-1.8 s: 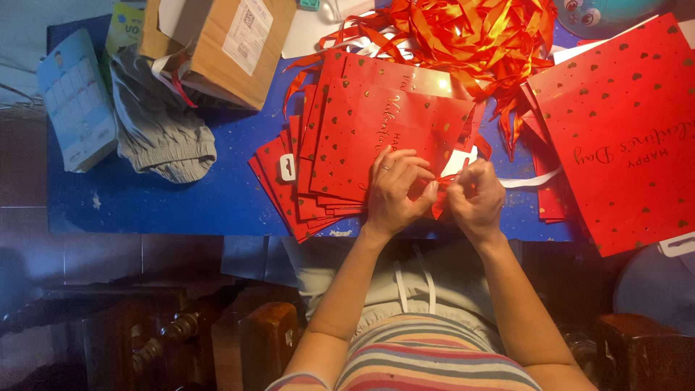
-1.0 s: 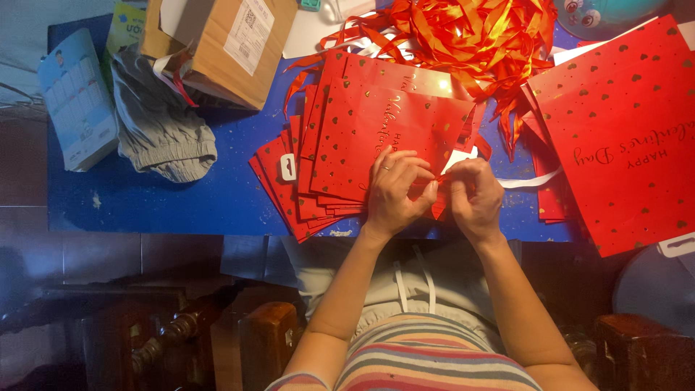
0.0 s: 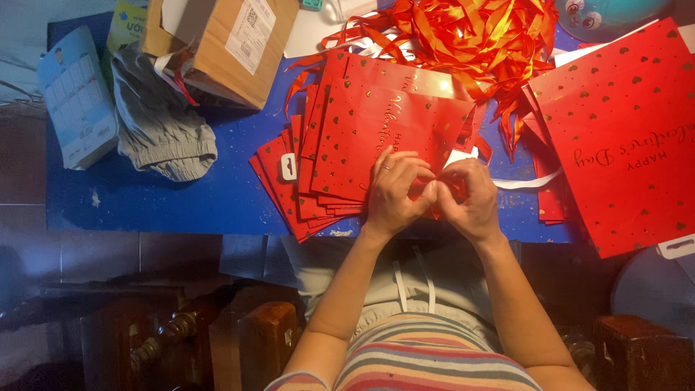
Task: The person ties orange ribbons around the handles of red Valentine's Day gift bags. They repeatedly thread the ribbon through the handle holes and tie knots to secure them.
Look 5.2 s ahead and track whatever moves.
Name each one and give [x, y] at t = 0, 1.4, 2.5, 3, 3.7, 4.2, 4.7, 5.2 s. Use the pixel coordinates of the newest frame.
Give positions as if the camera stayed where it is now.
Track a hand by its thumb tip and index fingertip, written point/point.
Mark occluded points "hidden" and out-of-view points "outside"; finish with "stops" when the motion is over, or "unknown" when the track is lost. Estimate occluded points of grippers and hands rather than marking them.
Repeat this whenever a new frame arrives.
red Valentine's gift bag with gold hearts: [391, 147] [392, 148] [391, 147] [388, 148] [378, 151] [387, 157] [391, 149] [406, 161]
orange satin ribbon: [448, 188] [453, 192] [448, 197] [442, 205] [437, 198] [441, 196] hidden hidden
left hand: [433, 183]/[428, 176] [431, 186]/[429, 177] [426, 182]/[420, 166] [439, 194]/[428, 160] [417, 187]/[412, 160] [409, 190]/[404, 172] [457, 270]/[456, 276] [449, 169]/[447, 159]

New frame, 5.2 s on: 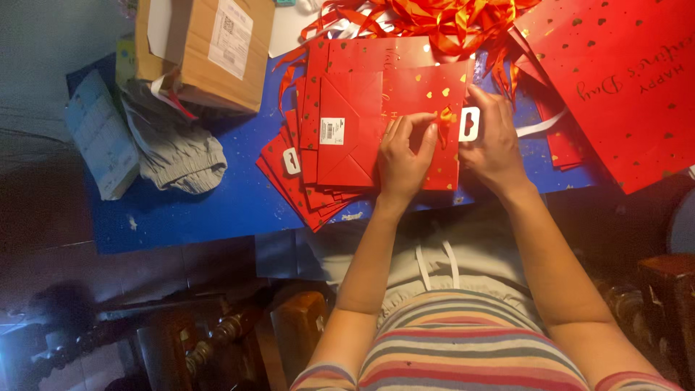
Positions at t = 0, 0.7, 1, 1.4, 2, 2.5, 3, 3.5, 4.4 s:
orange satin ribbon: [444, 123] [429, 131] [430, 137] [435, 127] [431, 133] [425, 134] [428, 133] [420, 133] [409, 134]
left hand: [434, 126]/[430, 116] [445, 119]/[433, 124] [440, 127]/[430, 134] [426, 127]/[419, 134] [422, 131]/[416, 137] [427, 137]/[420, 129] [417, 127]/[411, 128] [429, 132]/[416, 110] [411, 124]/[404, 116]
right hand: [457, 137]/[474, 87] [454, 131]/[456, 105] [451, 135]/[455, 115] [458, 126]/[460, 121] [464, 124]/[462, 121] [458, 126]/[457, 123] [470, 118]/[470, 123] [454, 129]/[453, 124] [441, 138]/[443, 124]

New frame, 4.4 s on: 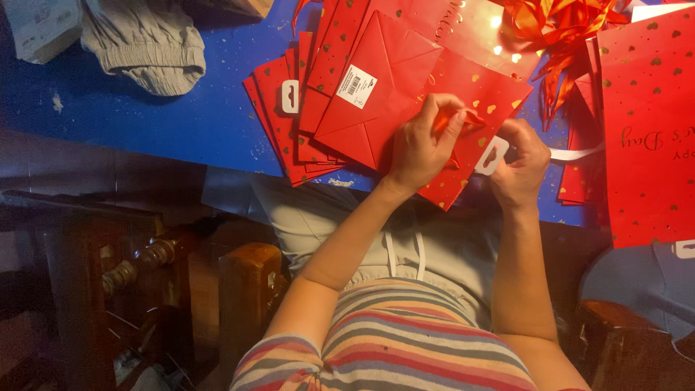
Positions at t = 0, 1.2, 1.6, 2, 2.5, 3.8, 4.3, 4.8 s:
orange satin ribbon: [456, 122] [458, 125] [466, 134] [458, 131] [457, 131] [459, 139] [446, 133] [394, 125]
left hand: [465, 112]/[459, 99] [472, 122]/[471, 109] [483, 130]/[485, 116] [464, 129]/[471, 114] [466, 129]/[470, 114] [480, 137]/[477, 121] [459, 131]/[456, 111] [337, 97]/[311, 83]
right hand: [483, 137]/[492, 123] [484, 137]/[492, 127] [483, 136]/[493, 131] [488, 132]/[495, 129] [489, 131]/[494, 129] [486, 135]/[491, 131] [487, 132]/[492, 133] [513, 134]/[497, 130]

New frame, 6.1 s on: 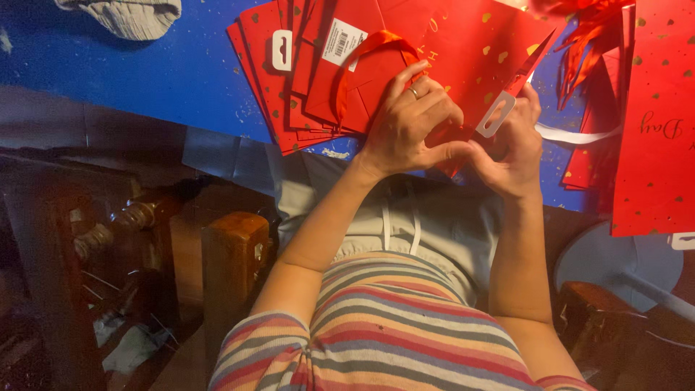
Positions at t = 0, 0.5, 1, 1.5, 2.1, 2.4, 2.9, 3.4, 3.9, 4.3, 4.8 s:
orange satin ribbon: [364, 48] [372, 49] [374, 52] [372, 58] [376, 70] [375, 73] [393, 82] [393, 78] [394, 84] [393, 83] [401, 70]
left hand: [475, 151]/[449, 123] [482, 147]/[452, 122] [479, 135]/[455, 125] [475, 133]/[456, 125] stops
right hand: [464, 143]/[478, 117] [466, 138]/[473, 123] [470, 136]/[484, 129] [485, 129]/[493, 124] [479, 127]/[489, 124] [472, 134]/[485, 121] [478, 133]/[490, 119] [491, 124]/[501, 116] [485, 123]/[492, 120] [481, 124]/[492, 122] [473, 132]/[486, 122]

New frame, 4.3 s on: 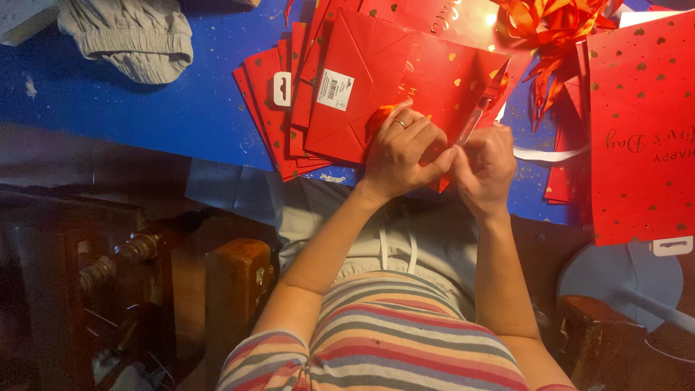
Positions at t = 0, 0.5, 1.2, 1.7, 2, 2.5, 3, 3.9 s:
orange satin ribbon: [380, 112] [386, 101] [399, 109] hidden hidden hidden hidden hidden

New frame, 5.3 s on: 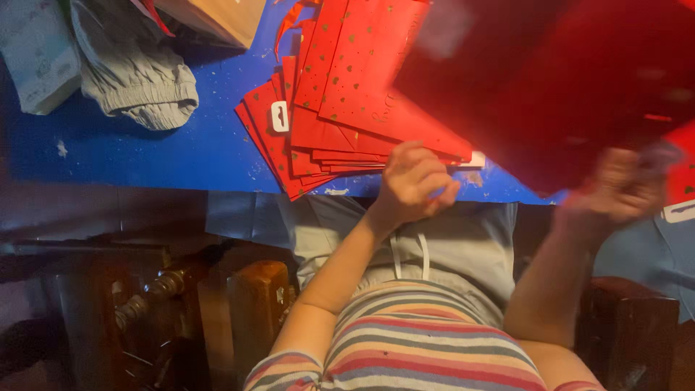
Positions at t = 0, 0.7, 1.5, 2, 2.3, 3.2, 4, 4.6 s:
red Valentine's gift bag with gold hearts: [554, 76] [623, 93] stops
red Valentine's gift bag with gold hearts: [375, 71] [375, 71] [399, 92] [399, 108] [398, 103] [406, 114] stops
orange satin ribbon: hidden [475, 93] [461, 93] [454, 110] [449, 114] [460, 128] [453, 125] [444, 134]
left hand: [456, 180]/[444, 184] [459, 144]/[450, 97] [464, 103]/[450, 92] [465, 111]/[450, 107] [458, 111]/[448, 113] [459, 133]/[449, 135] [448, 132]/[440, 131] [447, 115]/[440, 114]
right hand: [622, 160]/[617, 164] [491, 127]/[504, 101] [462, 128]/[492, 90] [486, 123]/[479, 103] [469, 123]/[472, 100] [468, 130]/[473, 124] [464, 125]/[467, 121] [464, 124]/[465, 117]

